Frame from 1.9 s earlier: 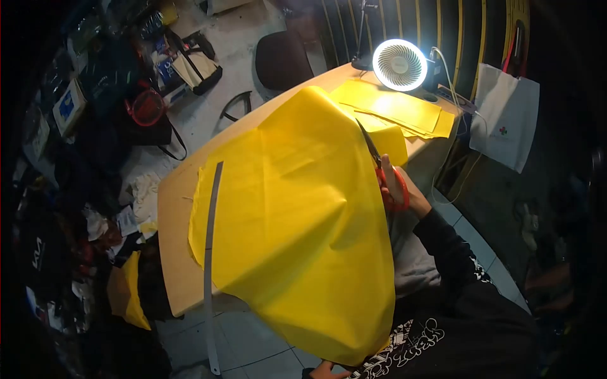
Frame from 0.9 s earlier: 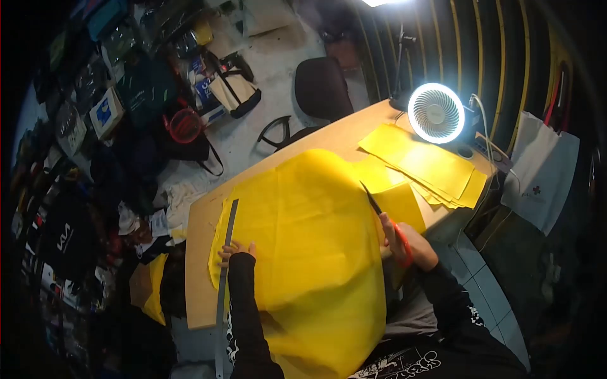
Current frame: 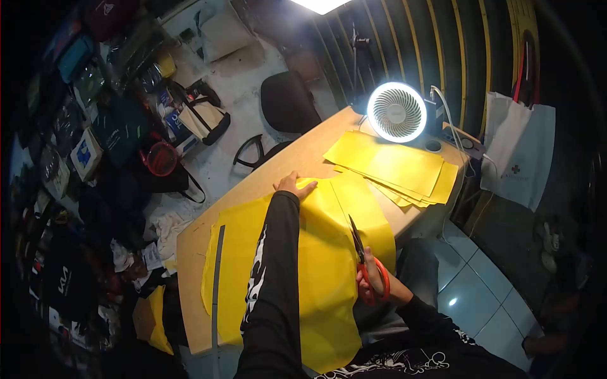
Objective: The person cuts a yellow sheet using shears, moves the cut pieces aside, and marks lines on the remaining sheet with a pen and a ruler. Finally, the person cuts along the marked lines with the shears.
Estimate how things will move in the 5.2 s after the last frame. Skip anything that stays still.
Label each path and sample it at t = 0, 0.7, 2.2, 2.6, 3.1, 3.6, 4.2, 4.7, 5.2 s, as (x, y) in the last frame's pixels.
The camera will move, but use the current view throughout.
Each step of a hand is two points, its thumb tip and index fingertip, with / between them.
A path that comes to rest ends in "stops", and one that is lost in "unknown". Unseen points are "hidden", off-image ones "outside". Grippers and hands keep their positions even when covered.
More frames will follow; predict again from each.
red-handled shears: (363, 260) (366, 259) (356, 255) (357, 253) (360, 253) (366, 250) (368, 247) stops
large yellow sheet: (313, 265) (313, 246) (303, 239) (304, 236) (303, 235) (305, 234) stops
left hand: (315, 184)/(298, 178) (293, 156)/(293, 154) (264, 150)/(266, 149) (264, 149)/(267, 147) (263, 147)/(266, 145) (263, 146)/(268, 144) (269, 149)/(273, 146) stops
right hand: (369, 248)/(364, 279) (369, 266)/(367, 278) (357, 269)/(357, 266) (357, 270)/(358, 263) (359, 268)/(360, 263) (364, 265)/(367, 259) (366, 265)/(369, 257) stops

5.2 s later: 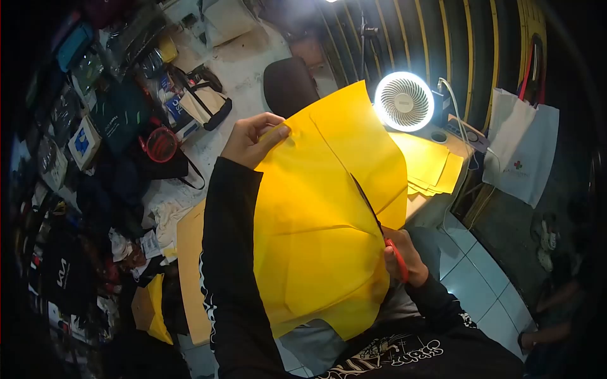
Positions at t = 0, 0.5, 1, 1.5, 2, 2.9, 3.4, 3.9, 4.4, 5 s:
left hand: (285, 131)/(288, 128) (291, 134)/(293, 131) (292, 136)/(293, 133) (292, 137)/(294, 136) (294, 137)/(296, 133) (284, 134)/(289, 130) (292, 138)/(297, 134) (295, 142)/(298, 137) (294, 141)/(298, 136) (299, 143)/(303, 137)
right hand: (381, 248)/(384, 243) (383, 246)/(382, 240) (381, 244)/(384, 238) (382, 245)/(383, 239) (383, 246)/(386, 238) (382, 241)/(379, 231) (385, 236)/(373, 223) (385, 243)/(377, 226) (389, 241)/(383, 230) (386, 241)/(387, 232)

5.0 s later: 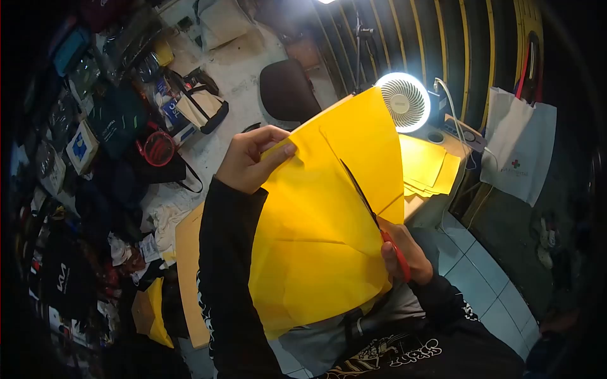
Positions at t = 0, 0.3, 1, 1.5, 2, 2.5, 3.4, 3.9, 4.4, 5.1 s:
red-handled shears: (379, 226) (375, 221) (374, 220) (375, 222) (373, 217) (373, 216) (376, 215) (364, 200) (319, 149) (349, 128)
large yellow sheet: (319, 232) (315, 232) (314, 234) (316, 234) (314, 236) (315, 239) (319, 246) (314, 241) (272, 207) (309, 192)
left hand: (293, 148)/(297, 142) (287, 149)/(292, 143) (291, 153)/(296, 148) (294, 153)/(298, 147) (294, 155)/(297, 152) (297, 160)/(302, 156) (307, 166)/(311, 162) (302, 157)/(307, 155) (269, 120)/(271, 121) (282, 134)/(280, 134)
right hand: (381, 245)/(383, 235) (375, 240)/(380, 231) (372, 239)/(376, 230) (371, 239)/(377, 231) (372, 236)/(376, 227) (371, 237)/(376, 226) (376, 239)/(380, 226) (365, 214)/(370, 212) (316, 149)/(329, 166) (351, 119)/(344, 141)

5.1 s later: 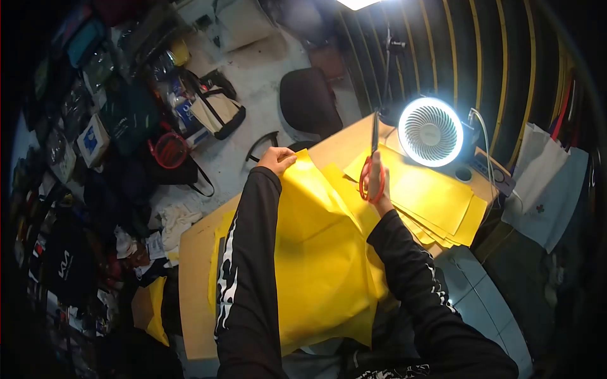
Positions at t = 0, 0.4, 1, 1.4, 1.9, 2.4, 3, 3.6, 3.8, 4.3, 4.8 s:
red-handled shears: (373, 161) (391, 156) (398, 160) (485, 193) (304, 281) (258, 304) (313, 225) (352, 238) (366, 237) (363, 226) (370, 283)
large yellow sheet: (318, 256) (267, 314) stops
long yellow strip: (360, 213) (360, 213) (373, 223) (346, 153) (182, 205) (190, 213) (281, 255) (296, 255) (296, 257) (288, 257) (297, 250)
left hand: (296, 159)/(295, 158) (334, 205)/(331, 179) (360, 204)/(359, 190) (233, 80)/(242, 63) (106, 149)/(123, 141) (124, 182)/(100, 155) (203, 252)/(201, 254) (241, 290)/(231, 278) (236, 295)/(223, 284) (234, 292)/(218, 287) (278, 304)/(261, 286)
right hand: (376, 153)/(365, 175) (399, 147)/(383, 166) (407, 150)/(388, 169) (512, 183)/(469, 190) (286, 322)/(301, 255) (236, 312)/(250, 287) (319, 238)/(324, 227) (357, 246)/(363, 229) (368, 249)/(378, 231) (364, 237)/(374, 218) (372, 294)/(384, 281)

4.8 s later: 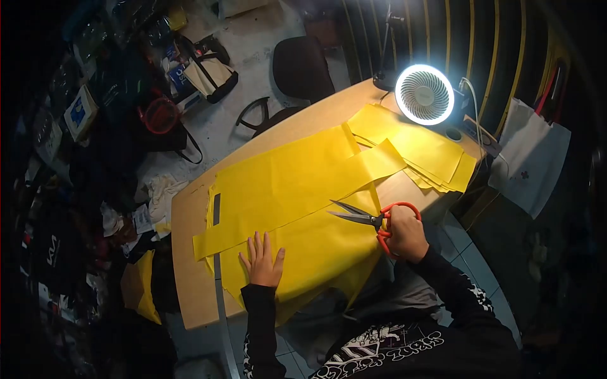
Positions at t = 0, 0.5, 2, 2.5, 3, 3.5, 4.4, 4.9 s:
red-handled shears: (377, 222) (400, 207) (407, 220) (393, 230) (430, 203) (392, 212) (357, 216) (357, 216)
large yellow sheet: (299, 232) (299, 232) (311, 225) (311, 222) (313, 223) (301, 221) stops
right hand: (380, 232)/(391, 218) (394, 218)/(408, 207) (396, 226)/(405, 220) (395, 223)/(399, 216) (411, 205)/(420, 209) (391, 222)/(400, 211) (374, 222)/(366, 206) (418, 177)/(432, 154)

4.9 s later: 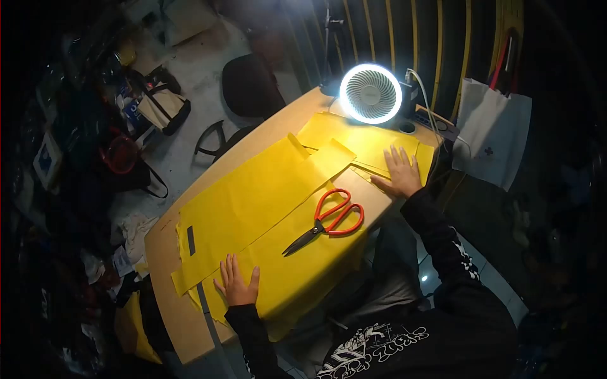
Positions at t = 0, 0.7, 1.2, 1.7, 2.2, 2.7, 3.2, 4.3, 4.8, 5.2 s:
stack of yellow cut pieces: (372, 148) (372, 148) (372, 148) (372, 148) (372, 148) (372, 148) (372, 148) (372, 148) (362, 151) (354, 162)
left hand: (257, 271)/(233, 256) (253, 265)/(225, 259) (232, 260)/(207, 261) unknown
right hand: (374, 177)/(385, 152) (363, 170)/(374, 146) (340, 150)/(348, 132) (339, 151)/(347, 130) (339, 151)/(347, 131) (342, 151)/(349, 131) (339, 153)/(348, 131) (400, 230)/(420, 208) (373, 152)/(395, 132) (350, 172)/(373, 147)

